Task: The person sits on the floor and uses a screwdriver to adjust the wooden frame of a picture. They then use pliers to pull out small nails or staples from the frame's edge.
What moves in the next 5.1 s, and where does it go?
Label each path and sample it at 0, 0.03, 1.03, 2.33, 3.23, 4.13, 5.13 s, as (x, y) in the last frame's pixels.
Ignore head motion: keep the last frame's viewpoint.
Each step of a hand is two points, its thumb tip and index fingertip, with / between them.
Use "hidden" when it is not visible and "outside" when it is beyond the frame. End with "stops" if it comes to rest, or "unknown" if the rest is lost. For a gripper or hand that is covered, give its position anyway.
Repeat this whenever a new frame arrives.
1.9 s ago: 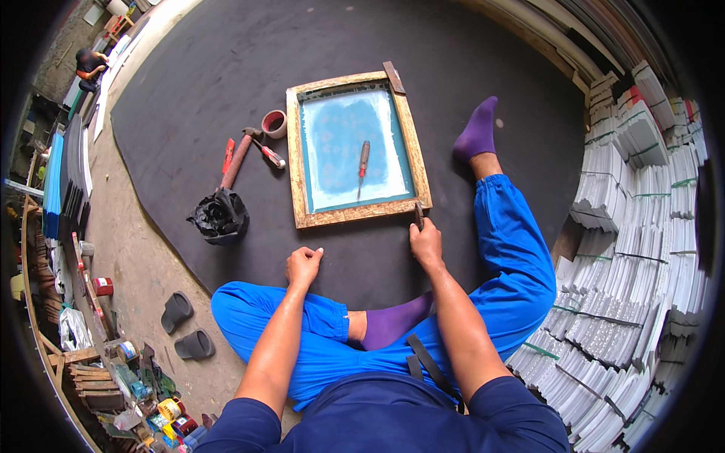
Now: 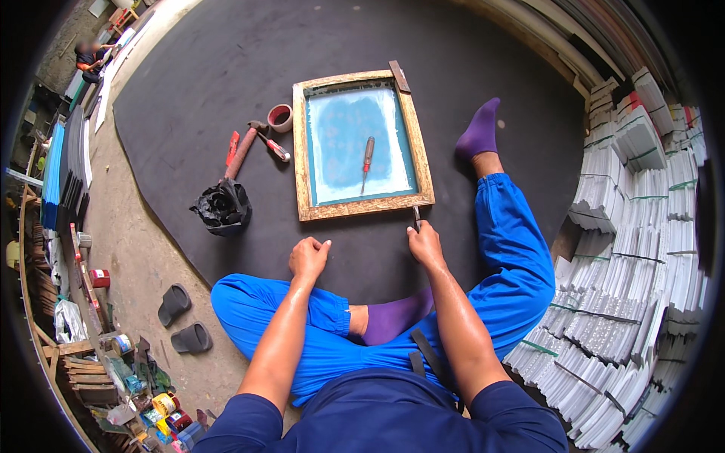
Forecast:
metal pliers with dark handles: (417, 220) (417, 221) (417, 220) (423, 212) (420, 211) (382, 245) (426, 210)
left hand: (328, 243)/(319, 249) (330, 242)/(320, 247) (346, 227)/(339, 221) (332, 252)/(320, 255) (346, 244)/(335, 249) (366, 239)/(363, 236) (337, 254)/(326, 259)
right hand: (410, 226)/(417, 227) (409, 227)/(417, 227) (407, 224)/(407, 226) (415, 224)/(424, 220) (422, 226)/(424, 220) (389, 257)/(384, 251) (421, 219)/(430, 218)

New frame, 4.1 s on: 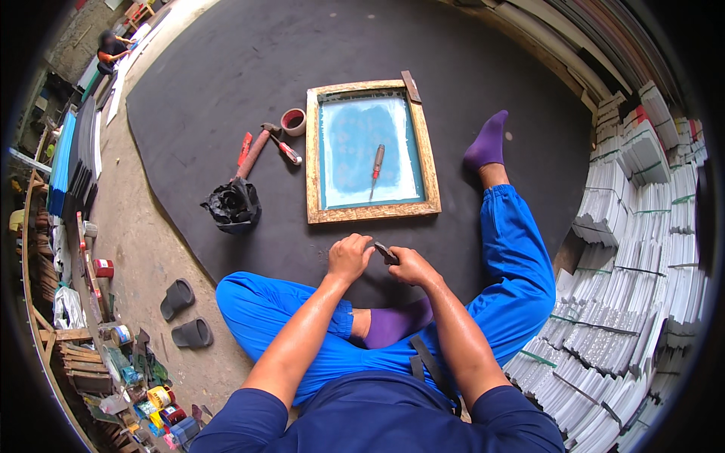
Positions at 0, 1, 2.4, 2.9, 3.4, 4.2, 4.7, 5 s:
metal pliers with dark handles: (387, 254) (432, 221) (431, 222) (385, 247) (380, 256) (428, 218) stops
left hand: (372, 247)/(369, 244) (343, 261)/(331, 265) (355, 254)/(345, 260) (377, 245)/(374, 235) (364, 248)/(361, 249) (355, 254)/(341, 258) (359, 254)/(347, 260) (362, 251)/(352, 257)
right hand: (394, 266)/(389, 260) (427, 230)/(436, 229) (426, 230)/(434, 231) (388, 257)/(393, 254) (382, 266)/(386, 258) (424, 230)/(432, 228) (428, 230)/(434, 229) (424, 230)/(423, 229)

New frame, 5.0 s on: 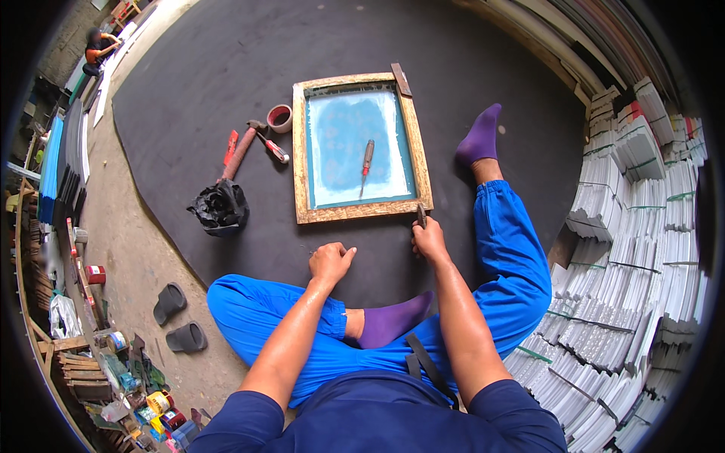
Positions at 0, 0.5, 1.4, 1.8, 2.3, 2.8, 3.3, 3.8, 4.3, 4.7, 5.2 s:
metal pliers with dark handles: (421, 219) (368, 255) (420, 217) (422, 214) (424, 214) (390, 240) (365, 266) (368, 272) (423, 216) stops
left hand: (354, 249)/(344, 255) (356, 255)/(353, 249) (330, 257)/(321, 261) (336, 255)/(326, 260) (345, 252)/(335, 259) (353, 254)/(347, 246) (348, 256)/(347, 254) (340, 255)/(338, 252) (328, 258)/(317, 261) (334, 252)/(322, 258) (336, 251)/(326, 258)
right hand: (418, 227)/(416, 225) (373, 265)/(371, 260) (414, 227)/(419, 228) (417, 224)/(421, 226) (421, 224)/(424, 224) (387, 250)/(385, 246) (366, 281)/(363, 275) (368, 281)/(368, 281) (415, 224)/(422, 229) (419, 223)/(427, 230) (420, 227)/(419, 227)

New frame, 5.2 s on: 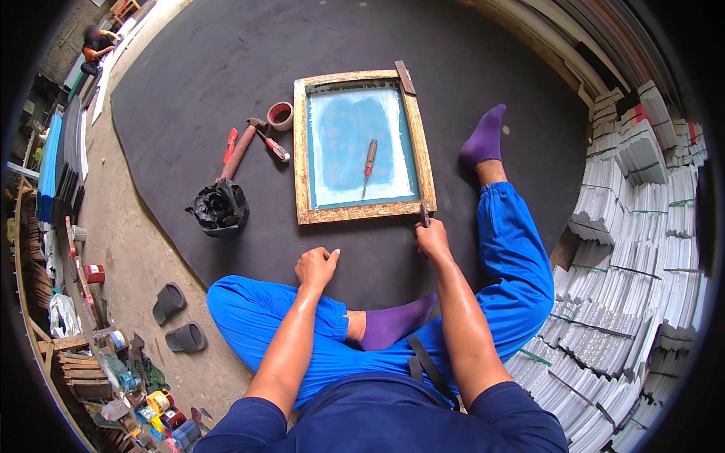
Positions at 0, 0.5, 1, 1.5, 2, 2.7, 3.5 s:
metal pliers with dark handles: (425, 216) (424, 221) (420, 220) (362, 257) (352, 264) (427, 221) (423, 221)
left hand: (338, 251)/(327, 258) (353, 256)/(345, 259) (357, 256)/(349, 259) (351, 255)/(348, 242) (336, 257)/(335, 250) (340, 252)/(331, 237) (344, 254)/(337, 244)
right hand: (422, 227)/(421, 227) (417, 232)/(416, 229) (413, 230)/(418, 226) (369, 270)/(368, 260) (355, 277)/(355, 268) (416, 230)/(417, 231) (420, 229)/(418, 234)

